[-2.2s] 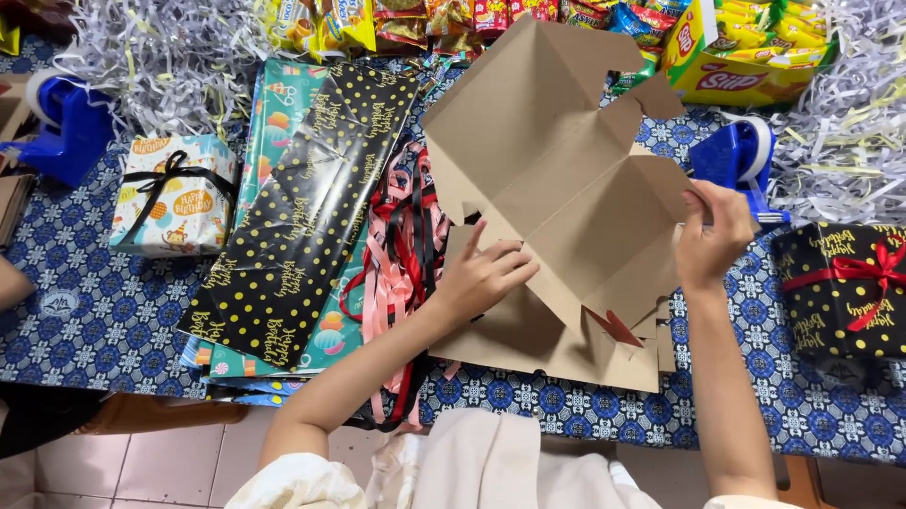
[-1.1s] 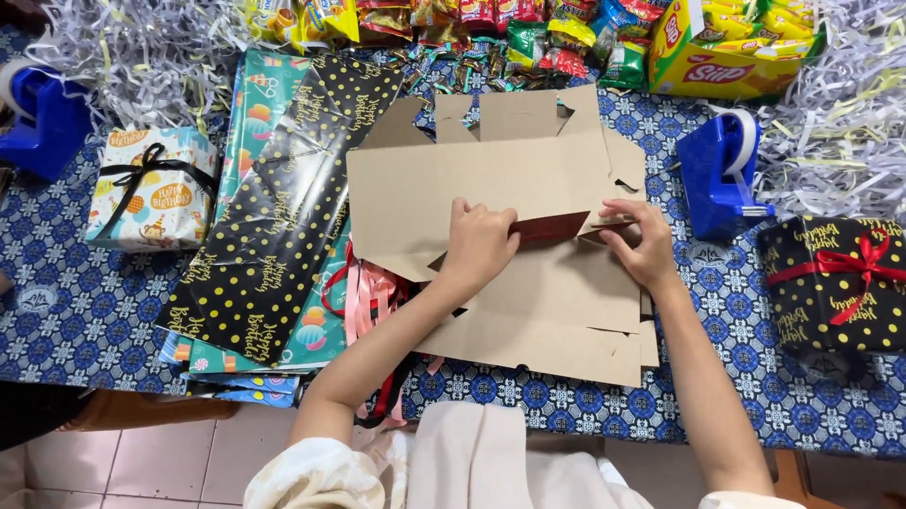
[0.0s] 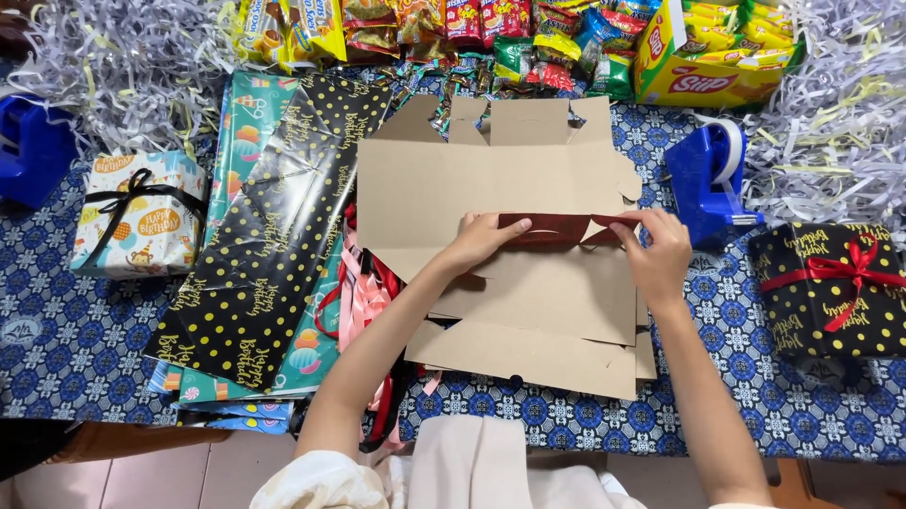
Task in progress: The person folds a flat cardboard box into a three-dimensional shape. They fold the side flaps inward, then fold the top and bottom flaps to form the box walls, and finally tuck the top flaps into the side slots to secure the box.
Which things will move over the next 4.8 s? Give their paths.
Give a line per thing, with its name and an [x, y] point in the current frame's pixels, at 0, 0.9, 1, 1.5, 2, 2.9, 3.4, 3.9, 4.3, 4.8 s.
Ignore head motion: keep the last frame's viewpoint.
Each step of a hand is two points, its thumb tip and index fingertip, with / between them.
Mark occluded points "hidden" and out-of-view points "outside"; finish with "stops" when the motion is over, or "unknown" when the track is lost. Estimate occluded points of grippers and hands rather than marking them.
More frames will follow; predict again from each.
left hand: [530, 221]/[529, 226] [521, 212]/[506, 246] [522, 211]/[507, 244] [527, 211]/[503, 245] [531, 209]/[510, 245] [530, 216]/[528, 221] [528, 216]/[533, 232] [530, 216]/[530, 232] [531, 219]/[536, 230] [487, 253]/[492, 234]
right hand: [609, 224]/[619, 220] [578, 211]/[586, 212] [567, 212]/[574, 211] [560, 217]/[570, 214] [568, 212]/[557, 204] [566, 215]/[561, 217] [553, 219]/[548, 227] [556, 214]/[588, 192] [573, 211]/[574, 222] [580, 213]/[579, 224]

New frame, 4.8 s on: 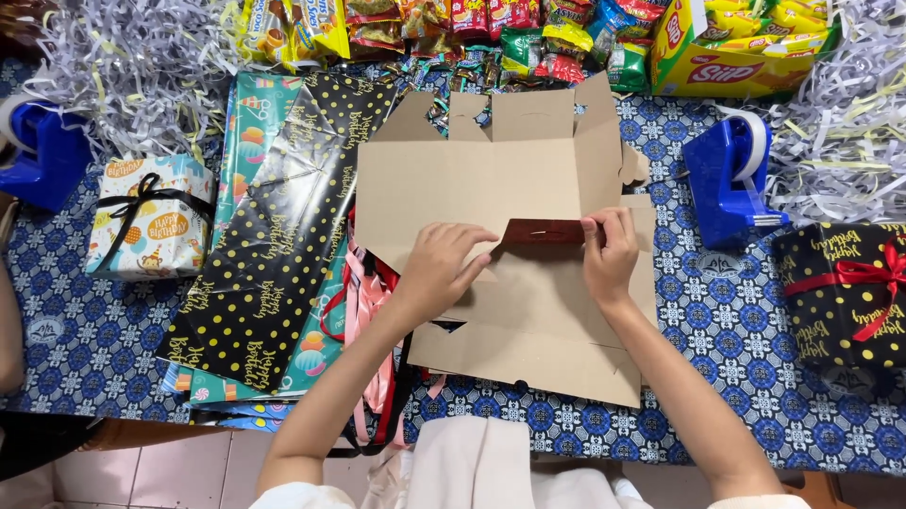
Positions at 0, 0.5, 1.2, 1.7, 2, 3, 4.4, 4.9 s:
brown cardboard box with red exterior: [501, 181] [501, 182] [513, 170] [515, 166] [519, 164] [517, 163] [526, 156] [533, 158]
left hand: [488, 258]/[494, 238] [435, 269]/[456, 254] [497, 228]/[493, 237] [508, 217]/[518, 224] [524, 221]/[528, 231] [513, 220]/[514, 225] [546, 215]/[550, 221] [546, 227]/[554, 224]
right hand: [587, 215]/[587, 226] [583, 219]/[583, 229] [575, 222]/[578, 229] [573, 220]/[578, 227] [568, 222]/[575, 226] [570, 220]/[575, 226] [569, 223]/[573, 227] [569, 227]/[568, 231]

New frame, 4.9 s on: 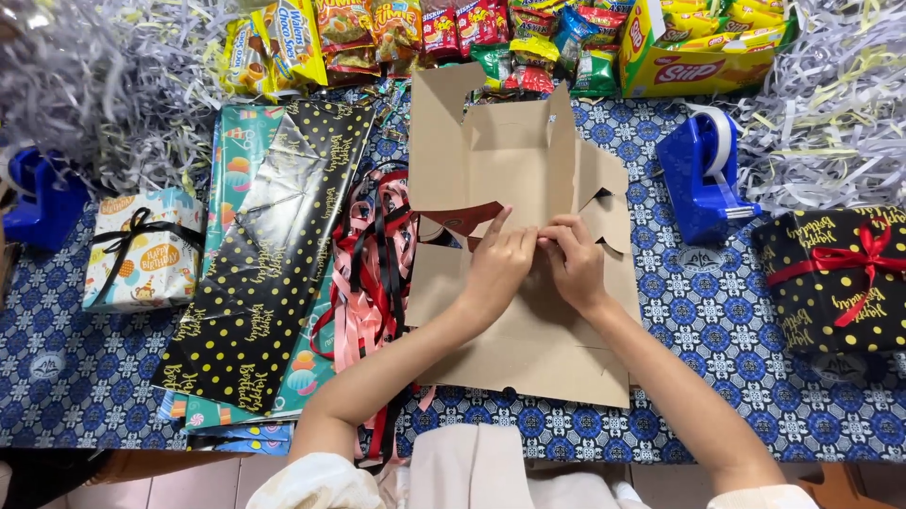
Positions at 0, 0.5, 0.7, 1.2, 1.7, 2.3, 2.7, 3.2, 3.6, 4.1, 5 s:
brown cardboard box with red exterior: [503, 170] [501, 176] [490, 176] [502, 189] [511, 186] [523, 185] [538, 165] [534, 161] [536, 164] stops
left hand: [522, 235]/[528, 232] [507, 263]/[515, 267] [473, 272]/[487, 267] [454, 262]/[461, 256] [456, 270]/[459, 215] [431, 211]/[453, 158] [464, 159]/[472, 147] [554, 242]/[555, 216] [538, 237]/[542, 227] [534, 246]/[542, 238] [523, 243]/[520, 238]
right hand: [541, 234]/[542, 238] [595, 234]/[606, 206] [628, 214]/[628, 189] [655, 218]/[605, 191] [654, 218]/[596, 213] [586, 229]/[605, 219] [563, 223]/[583, 203] [568, 224]/[582, 199] [592, 221]/[579, 193] [570, 224]/[559, 213] [566, 229]/[558, 223]

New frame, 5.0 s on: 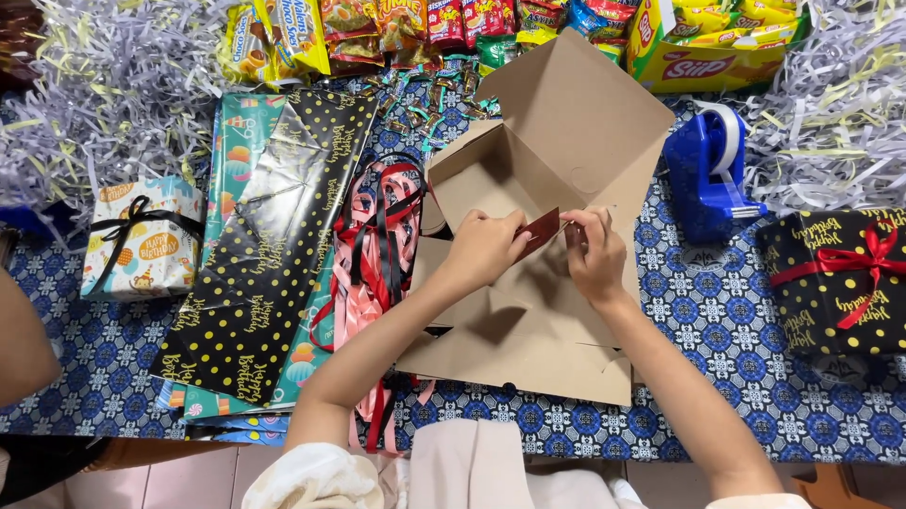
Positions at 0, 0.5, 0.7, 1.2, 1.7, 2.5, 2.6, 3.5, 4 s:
left hand: [527, 237]/[524, 231] [530, 234]/[525, 241] [528, 234]/[529, 237] [525, 236]/[524, 246] [523, 235]/[523, 242] [525, 235]/[523, 236] [526, 236]/[526, 237] [530, 236]/[530, 222] [518, 269]/[501, 268]
right hand: [570, 223]/[563, 217] [548, 234]/[560, 228] [550, 233]/[564, 227] [552, 233]/[568, 227] [558, 228]/[557, 223] [563, 228]/[550, 221] [560, 227]/[551, 221] [547, 231]/[535, 229] [546, 231]/[536, 217]

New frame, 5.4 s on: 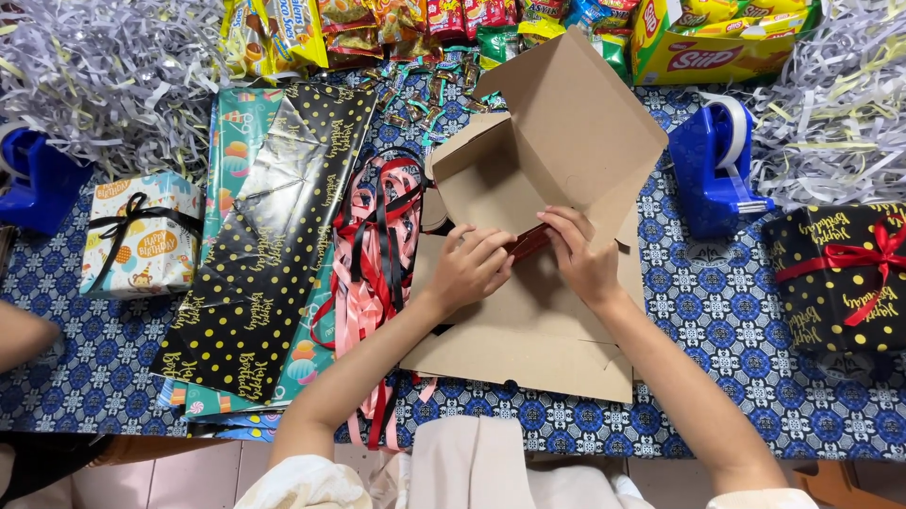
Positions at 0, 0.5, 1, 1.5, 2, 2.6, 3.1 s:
left hand: [513, 256]/[503, 258] [522, 254]/[514, 230] [528, 271]/[515, 244] [531, 249]/[522, 245] [530, 239]/[522, 245] [555, 251]/[562, 228] [455, 182]/[430, 149]
right hand: [546, 229]/[537, 218] [564, 225]/[536, 211] [564, 219]/[551, 205] [584, 218]/[556, 211] [608, 226]/[579, 216] [588, 206]/[587, 194] [584, 204]/[590, 192]

